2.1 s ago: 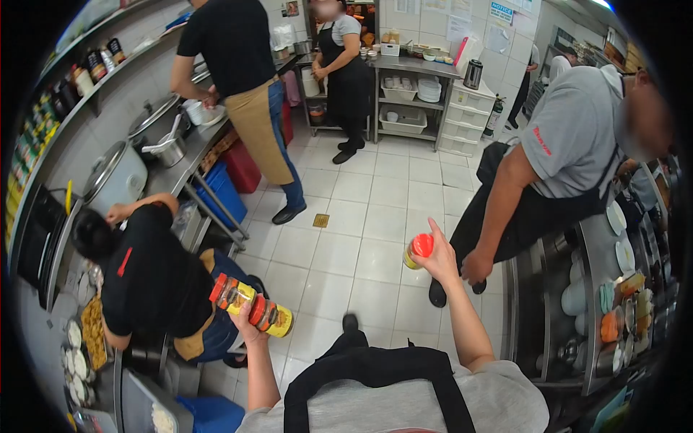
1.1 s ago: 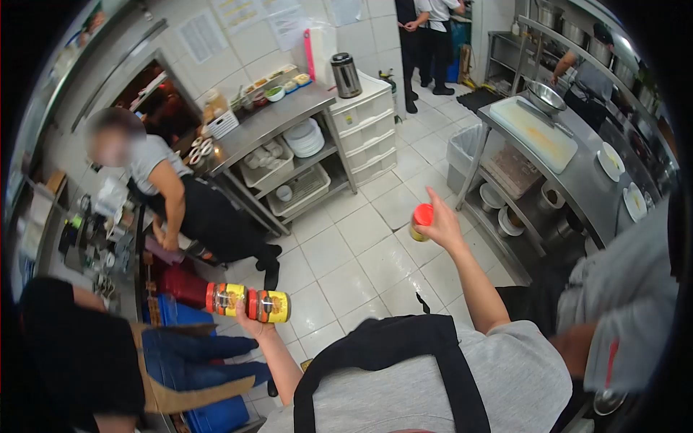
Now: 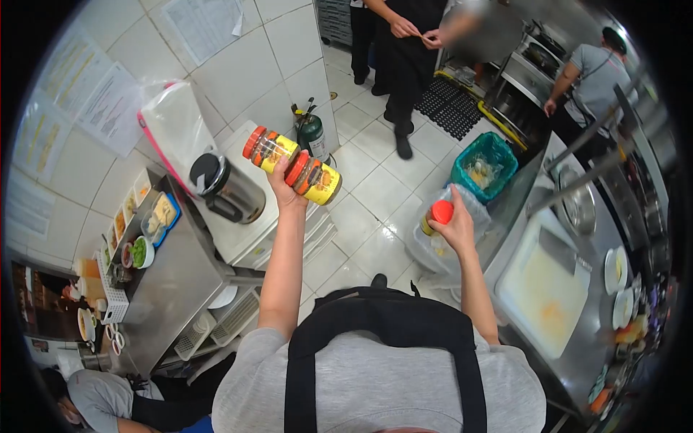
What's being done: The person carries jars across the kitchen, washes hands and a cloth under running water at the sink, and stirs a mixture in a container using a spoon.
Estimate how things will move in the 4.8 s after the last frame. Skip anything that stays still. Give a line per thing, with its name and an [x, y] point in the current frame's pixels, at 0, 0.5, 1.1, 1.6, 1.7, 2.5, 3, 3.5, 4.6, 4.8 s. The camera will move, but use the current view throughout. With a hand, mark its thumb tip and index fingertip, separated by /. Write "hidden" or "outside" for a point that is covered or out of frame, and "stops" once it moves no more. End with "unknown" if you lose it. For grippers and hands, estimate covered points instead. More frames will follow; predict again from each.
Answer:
pair of red-lidded jars with yellow labels: [292, 166] [339, 71] [354, 4] outside outside outside outside outside [305, 0] outside
red-lidded jar with yellow label: [437, 216] [390, 72] [382, 15] outside outside outside outside outside hidden hidden
left hand: [281, 155]/[289, 145] [336, 62]/[334, 62] outside/[351, 1] outside/[304, 1] outside outside outside outside outside/[304, 0] outside
right hand: [434, 219]/[456, 184] [389, 75]/[394, 51] [380, 17]/[382, 4] [334, 0]/outside outside outside outside outside outside outside

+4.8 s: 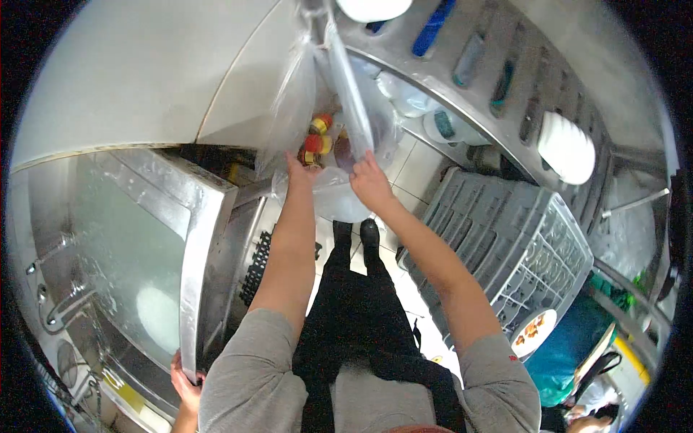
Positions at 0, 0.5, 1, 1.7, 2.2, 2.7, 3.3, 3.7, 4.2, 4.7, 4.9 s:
clear plastic trash bag: [330, 130] [373, 176] [373, 176] hidden hidden hidden hidden hidden hidden hidden hidden
left hand: [284, 145]/[304, 146] [340, 193]/[343, 160] [469, 353]/[481, 340] outside outside outside outside outside [569, 389]/[573, 386] outside [531, 432]/outside
right hand: [359, 178]/[360, 173] [446, 357]/[459, 342] outside outside outside outside outside outside outside outside outside

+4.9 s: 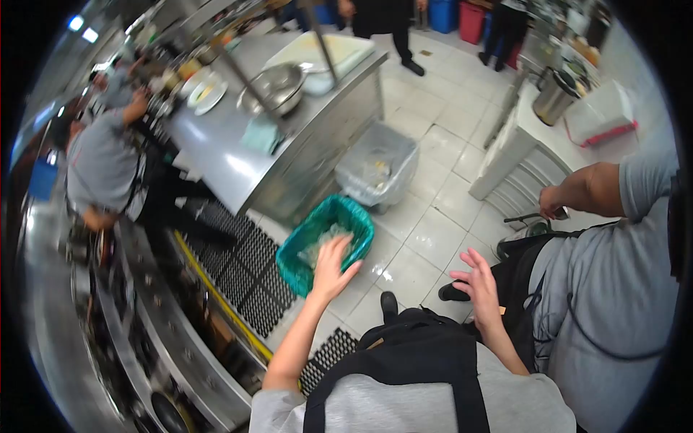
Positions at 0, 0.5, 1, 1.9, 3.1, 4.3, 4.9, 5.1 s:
left hand: [361, 262]/[350, 236] [347, 168]/[343, 163] [433, 69]/[428, 63] [419, 5]/[415, 3] outside [325, 14]/[320, 19] [337, 12]/[333, 16] [332, 7]/[328, 10]
right hand: [476, 265]/[471, 246] [484, 106]/[489, 101] [527, 70]/[531, 68] [481, 69]/[486, 72] [433, 19]/[437, 20] [351, 3]/[353, 4] outside/[366, 0] outside

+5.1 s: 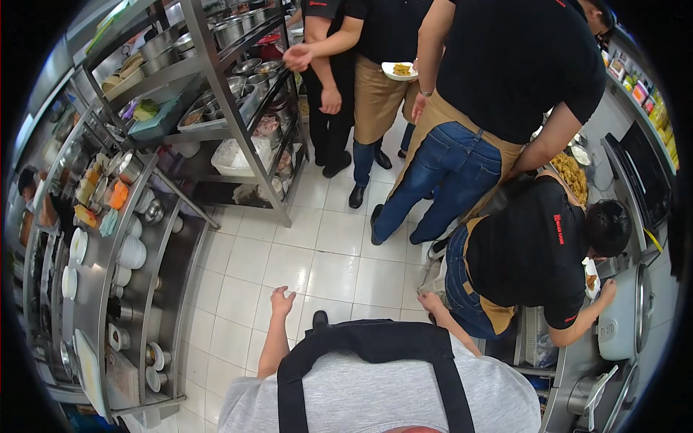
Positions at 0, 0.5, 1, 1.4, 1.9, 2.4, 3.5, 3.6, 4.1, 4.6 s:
left hand: [294, 290]/[285, 284] [303, 302]/[293, 294] [351, 302]/[346, 289] [413, 260]/[403, 241] [289, 198]/[270, 189] [277, 70]/[286, 69] [343, 63]/[350, 67] [364, 58]/[369, 63] [422, 40]/[427, 45] [425, 39]/[428, 43]
right hand: [417, 294]/[422, 295] [427, 312]/[433, 312] [416, 307]/[423, 303] [418, 233]/[426, 215] [411, 99]/[406, 87] [359, 57]/[357, 51] [403, 44]/[411, 46] [407, 45]/[415, 47] [449, 52]/[455, 56] [496, 69]/[502, 72]

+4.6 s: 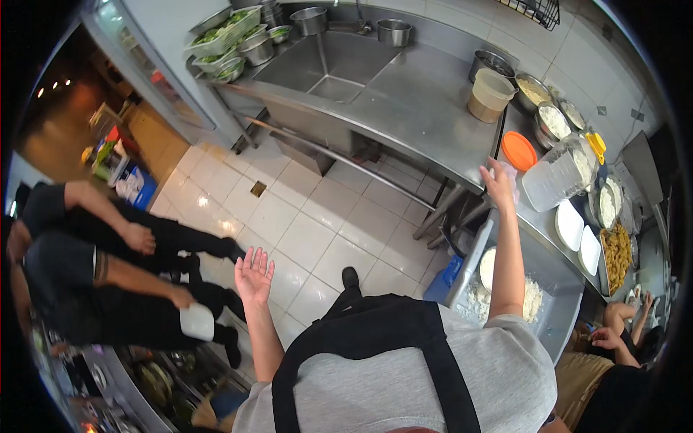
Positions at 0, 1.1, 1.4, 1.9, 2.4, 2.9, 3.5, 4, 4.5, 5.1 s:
pink cloth: [502, 178] [408, 75] [413, 72] stops
soapy blue-green sponge: hidden [310, 15] [310, 15] [320, 26] [315, 20] [348, 44] [359, 68] [353, 51] [356, 71] [357, 55]
left hand: [239, 255]/[252, 246] [317, 42]/[323, 46] [317, 11]/[314, 8] [315, 24]/[316, 23] [310, 16]/[309, 16] [351, 36]/[348, 38] [361, 52]/[361, 57] [357, 45]/[357, 45] [352, 60]/[354, 62] [346, 53]/[362, 57]
right hand: [481, 166]/[490, 153] [392, 65]/[405, 58] [398, 53]/[410, 48] [363, 39]/[369, 34] [345, 38]/[348, 35] [350, 32]/[344, 35] [361, 57]/[357, 56] [352, 44]/[362, 44] [359, 55]/[364, 57] [353, 43]/[354, 46]

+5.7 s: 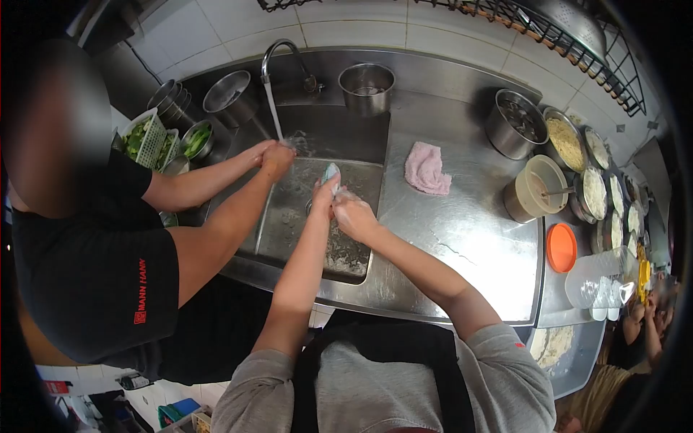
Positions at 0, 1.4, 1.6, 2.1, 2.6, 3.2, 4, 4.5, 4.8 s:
soapy blue-green sponge: [330, 178] [369, 176] [360, 173] [306, 146] [234, 96] stops
left hand: [337, 170]/[331, 169] [354, 179]/[360, 172] [364, 190]/[353, 171] [278, 144]/[281, 143] [243, 96]/[249, 95] [285, 110]/[294, 115] [284, 118]/[296, 118] stops
right hand: [340, 210]/[340, 204] [359, 168]/[364, 163] [362, 165]/[353, 167] [297, 170]/[293, 168] [316, 82]/[324, 76] [283, 113]/[295, 106] [270, 136]/[283, 119] [283, 114]/[294, 119] [279, 123]/[287, 127]

